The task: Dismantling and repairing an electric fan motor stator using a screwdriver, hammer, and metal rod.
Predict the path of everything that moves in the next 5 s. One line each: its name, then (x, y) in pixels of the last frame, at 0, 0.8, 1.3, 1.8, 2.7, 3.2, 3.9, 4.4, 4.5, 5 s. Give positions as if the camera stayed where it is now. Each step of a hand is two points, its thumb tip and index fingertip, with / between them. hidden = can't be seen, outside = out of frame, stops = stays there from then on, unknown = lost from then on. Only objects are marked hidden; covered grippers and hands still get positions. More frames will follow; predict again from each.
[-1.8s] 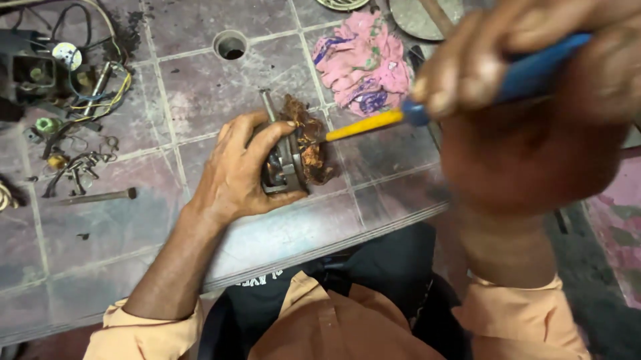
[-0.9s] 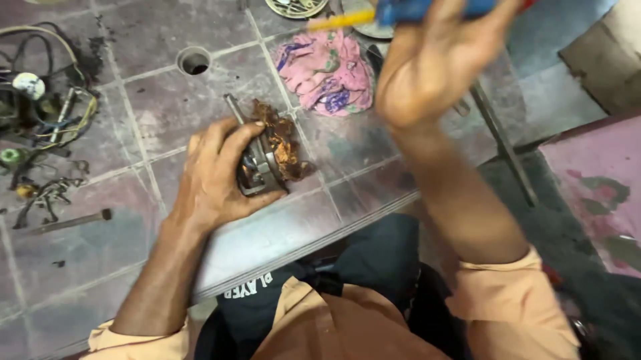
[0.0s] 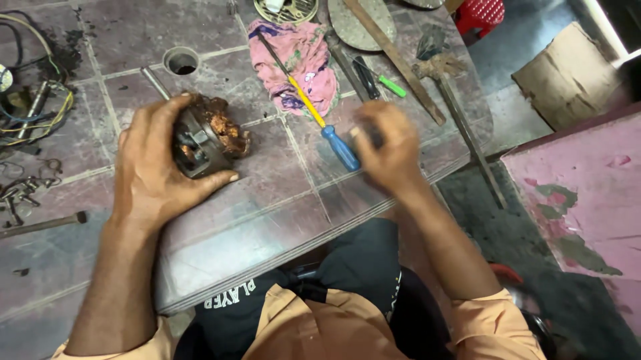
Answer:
motor stator with copper windings: (205, 136) (224, 143) (225, 149) (223, 148) (233, 147) (231, 146) (238, 154) (235, 147) (225, 146) (238, 148)
rusty flat hacksaw blade: (394, 57) (379, 74) (222, 107) (219, 108) (227, 103) (221, 109) (211, 102) (214, 108) (197, 104) (209, 97)
left hand: (235, 183)/(192, 100) (247, 186)/(200, 107) (255, 186)/(207, 122) (259, 177)/(210, 122) (207, 95)/(200, 115) (192, 83)/(186, 97) (203, 97)/(200, 110) (189, 88)/(186, 100) (182, 86)/(184, 96) (202, 91)/(200, 102)
right hand: (363, 129)/(366, 114) (368, 143)/(371, 121) (280, 188)/(268, 142) (273, 186)/(258, 140) (272, 187)/(257, 136) (272, 185)/(253, 135) (273, 175)/(250, 127) (286, 191)/(261, 148) (268, 173)/(240, 129) (273, 169)/(245, 121)

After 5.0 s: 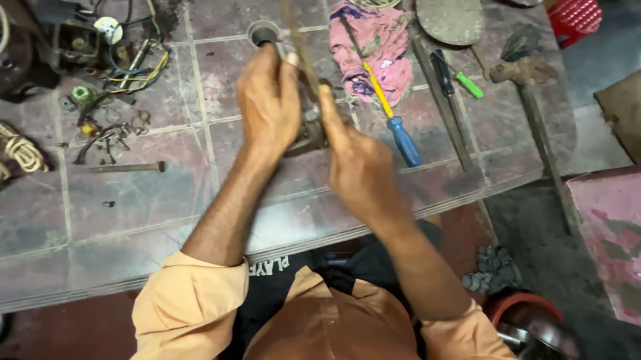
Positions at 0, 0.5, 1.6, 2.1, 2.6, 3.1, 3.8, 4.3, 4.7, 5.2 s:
motor stator with copper windings: (309, 118) (301, 119) (274, 105) (278, 108) (274, 107) (281, 106) (280, 108) (278, 100) (271, 96) (269, 98)
rusty flat hacksaw blade: (304, 58) (289, 59) (262, 55) (263, 61) (258, 53) (323, 92) (280, 78) (307, 119) (282, 88) (286, 97)
left hand: (288, 55)/(282, 66) (273, 52)/(271, 60) (233, 34)/(228, 52) (240, 43)/(235, 57) (240, 40)/(234, 55) (250, 46)/(236, 71) (248, 44)/(233, 72) (229, 32)/(224, 53) (221, 29)/(219, 50) (220, 35)/(218, 49)
right hand: (340, 144)/(327, 90) (332, 147)/(321, 98) (319, 153)/(301, 104) (325, 156)/(306, 108) (319, 131)/(306, 76) (350, 174)/(348, 167) (313, 153)/(322, 154) (342, 198)/(349, 188) (330, 174)/(333, 160) (331, 179)/(335, 169)

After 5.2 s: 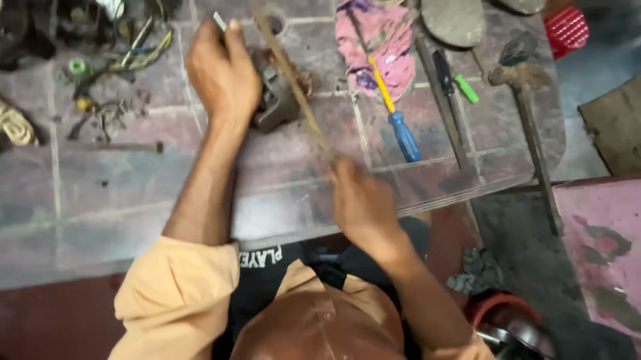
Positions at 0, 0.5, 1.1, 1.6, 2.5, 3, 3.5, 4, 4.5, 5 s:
motor stator with copper windings: (278, 92) (285, 97) (288, 103) (287, 99) (312, 103) (304, 104) (300, 107) (297, 103) (302, 116) (301, 114)
rusty flat hacksaw blade: (296, 92) (310, 111) (308, 110) (436, 61) (357, 89) (324, 106) (317, 105) (313, 104) (357, 82) (366, 99)
left hand: (237, 27)/(232, 40) (241, 29)/(239, 41) (249, 32)/(243, 42) (260, 40)/(257, 50) (294, 48)/(271, 72) (276, 43)/(262, 64) (275, 43)/(267, 56) (263, 32)/(255, 49) (290, 58)/(273, 72) (295, 67)/(277, 79)
right hand: (335, 175)/(339, 165) (344, 184)/(347, 172) (341, 185)/(351, 179) (406, 134)/(402, 136) (369, 181)/(366, 180) (351, 195)/(357, 185) (348, 185)/(356, 178) (345, 188)/(353, 186) (386, 148)/(391, 131) (398, 127)/(414, 104)

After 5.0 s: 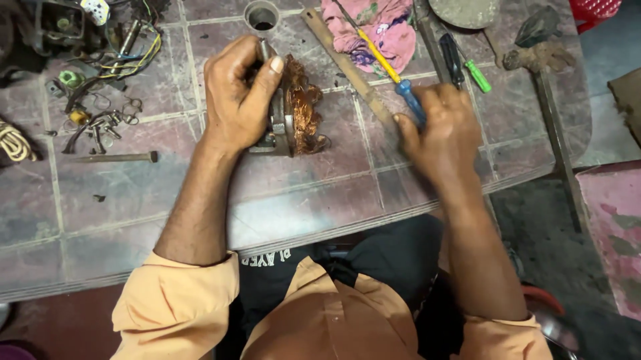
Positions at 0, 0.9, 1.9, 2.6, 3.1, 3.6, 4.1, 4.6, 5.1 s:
motor stator with copper windings: (288, 113) (290, 122) (288, 123) (287, 133) (277, 117) (279, 112) (289, 110) (284, 112) (293, 106)
long yellow screwdriver with blue handle: (382, 59) (406, 183) (404, 177) (400, 172) (354, 168) (354, 168) (349, 174) (333, 181) (402, 129)
left hand: (277, 61)/(259, 75) (290, 72)/(280, 83) (291, 72)/(276, 83) (292, 74)/(266, 91) (261, 47)/(263, 70) (261, 48)/(268, 58) (256, 44)/(270, 60) (254, 47)/(267, 58) (240, 42)/(256, 57)
right hand: (399, 117)/(417, 91) (447, 220)/(454, 198) (451, 203)/(460, 193) (447, 197)/(452, 183) (390, 222)/(386, 191) (376, 223)/(376, 194) (363, 226)/(361, 203) (357, 233)/(353, 216) (462, 173)/(466, 151)

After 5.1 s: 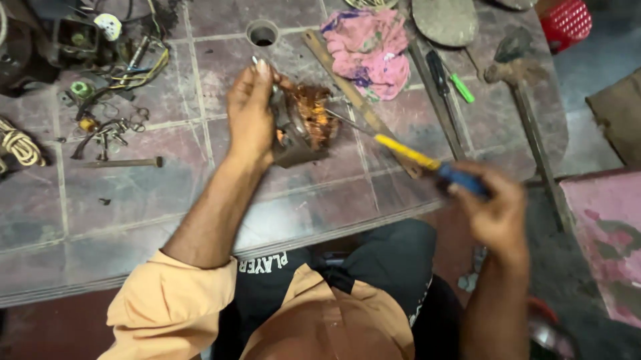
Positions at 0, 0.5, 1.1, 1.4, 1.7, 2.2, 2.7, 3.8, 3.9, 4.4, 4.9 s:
motor stator with copper windings: (301, 124) (309, 111) (311, 149) (318, 148) (325, 141) (314, 132) (312, 109) (298, 102) (294, 101) (327, 97) (341, 121)
long yellow screwdriver with blue handle: (401, 149) (443, 163) (426, 183) (417, 143) (396, 108) (373, 118) (381, 112) (386, 108) (393, 105) (394, 103) (405, 97)
left hand: (259, 67)/(272, 81) (270, 116)/(264, 112) (291, 184)/(274, 165) (305, 180)/(316, 157) (306, 178)/(312, 158) (303, 184)/(314, 171) (322, 151)/(320, 135) (275, 145)/(266, 133) (275, 148)/(262, 131) (333, 135)/(314, 113) (321, 115)/(308, 111)
right hand: (455, 188)/(458, 168) (453, 230)/(454, 205) (436, 244)/(439, 218) (430, 209)/(436, 184) (411, 171)/(419, 150) (400, 173)/(404, 153) (402, 168)/(407, 150) (406, 165)/(412, 147) (408, 164)/(416, 146) (410, 161)/(416, 143) (415, 155)/(420, 137)

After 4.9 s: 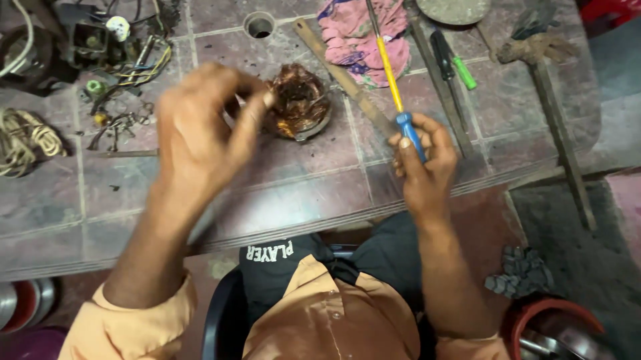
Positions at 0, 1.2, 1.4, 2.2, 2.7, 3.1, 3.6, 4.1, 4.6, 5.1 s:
motor stator with copper windings: (297, 102) (297, 102) (297, 102) (285, 103) (279, 101) (274, 100) (276, 108) (280, 113) stops
long yellow screwdriver with blue handle: (389, 72) (381, 73) (380, 74) (377, 73) (378, 70) (399, 105) (389, 206) (347, 185) (321, 191) (401, 219)
left hand: (274, 99)/(262, 96) (222, 102)/(221, 106) (241, 113)/(230, 113) (282, 140)/(260, 63) (282, 129)/(256, 73) (271, 123)/(250, 76) (265, 113)/(276, 85) (279, 98)/(286, 76) (262, 92)/(273, 78) (263, 90)/(275, 75)
right hand: (403, 135)/(410, 115) (411, 123)/(420, 106) (412, 125)/(420, 109) (416, 124)/(419, 108) (418, 122)/(421, 105) (451, 165)/(449, 138) (433, 266)/(429, 240) (386, 251)/(383, 219) (328, 246)/(341, 217) (439, 281)/(440, 246)

